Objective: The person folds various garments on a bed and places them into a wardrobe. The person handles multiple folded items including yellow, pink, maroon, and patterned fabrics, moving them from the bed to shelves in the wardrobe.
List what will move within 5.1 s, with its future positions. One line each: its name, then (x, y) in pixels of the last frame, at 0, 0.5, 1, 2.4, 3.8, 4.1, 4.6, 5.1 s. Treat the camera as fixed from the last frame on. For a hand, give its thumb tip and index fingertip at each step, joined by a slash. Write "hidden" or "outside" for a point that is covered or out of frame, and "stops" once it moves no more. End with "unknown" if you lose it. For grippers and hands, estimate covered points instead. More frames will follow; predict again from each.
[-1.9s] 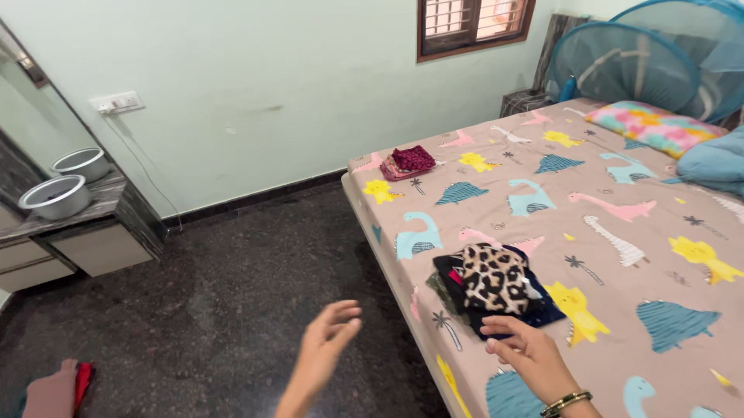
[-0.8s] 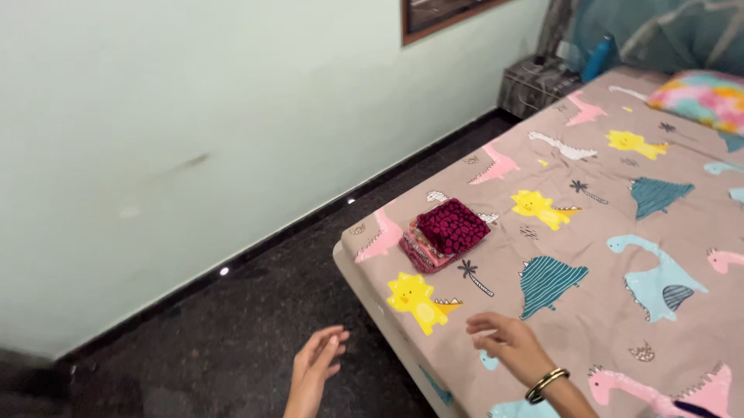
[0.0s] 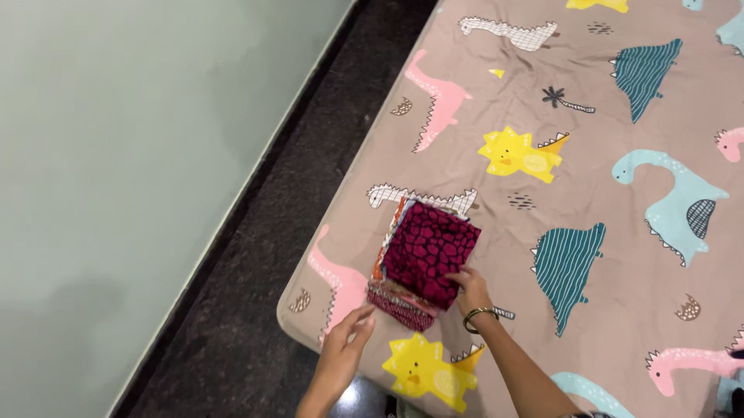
maroon and black patterned folded cloth: (430, 252) (440, 262) (434, 256) outside outside (580, 339) (558, 350) (558, 350)
left hand: (373, 323)/(374, 308) (370, 293)/(375, 287) (367, 297)/(374, 291) outside (460, 385)/(470, 373) (413, 315)/(411, 292) (452, 324)/(465, 307) (407, 296)/(403, 289)
right hand: (465, 286)/(452, 263) (472, 250)/(478, 246) (466, 250)/(481, 243) outside outside (566, 389)/(571, 347) (501, 323)/(502, 300) (398, 279)/(423, 263)

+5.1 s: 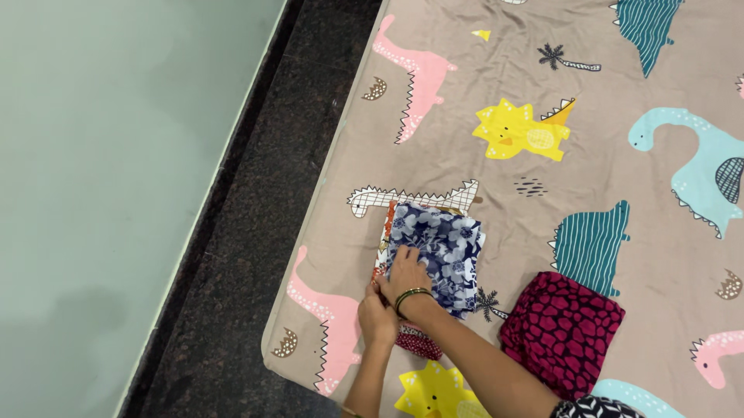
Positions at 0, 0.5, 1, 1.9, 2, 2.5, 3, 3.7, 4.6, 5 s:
blue and white floral folded cloth: (435, 255) (451, 255) (533, 207) (533, 215) stops
orange and white floral folded cloth: (382, 242) (382, 242) (382, 242) (546, 316) (576, 393) outside hidden hidden hidden hidden
left hand: (389, 296)/(384, 288) (461, 301)/(456, 277) (405, 298)/(396, 277) (456, 335)/(480, 309) (458, 371)/(487, 357) (552, 411)/(602, 391) outside unknown
right hand: (377, 278)/(403, 257) (459, 271)/(449, 251) (559, 261)/(571, 231) (500, 328)/(465, 323) (534, 327)/(492, 314) outside outside outside outside outside

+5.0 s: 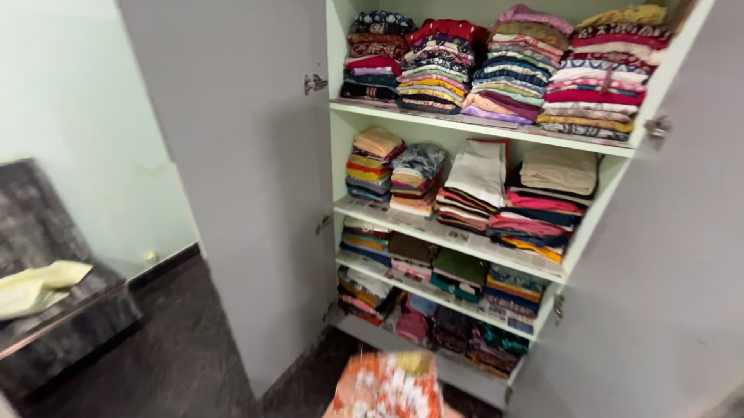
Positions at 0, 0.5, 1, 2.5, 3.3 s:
orange and white floral folded cloth: (389, 388) (392, 248) (418, 164) (425, 138) hidden
left hand: (371, 376)/(383, 355) (372, 246)/(376, 246) (395, 161)/(397, 158) (314, 242)/(315, 232) unknown
right hand: (423, 402)/(413, 368) (412, 254)/(408, 248) (438, 172)/(437, 173) (386, 226)/(376, 210) outside

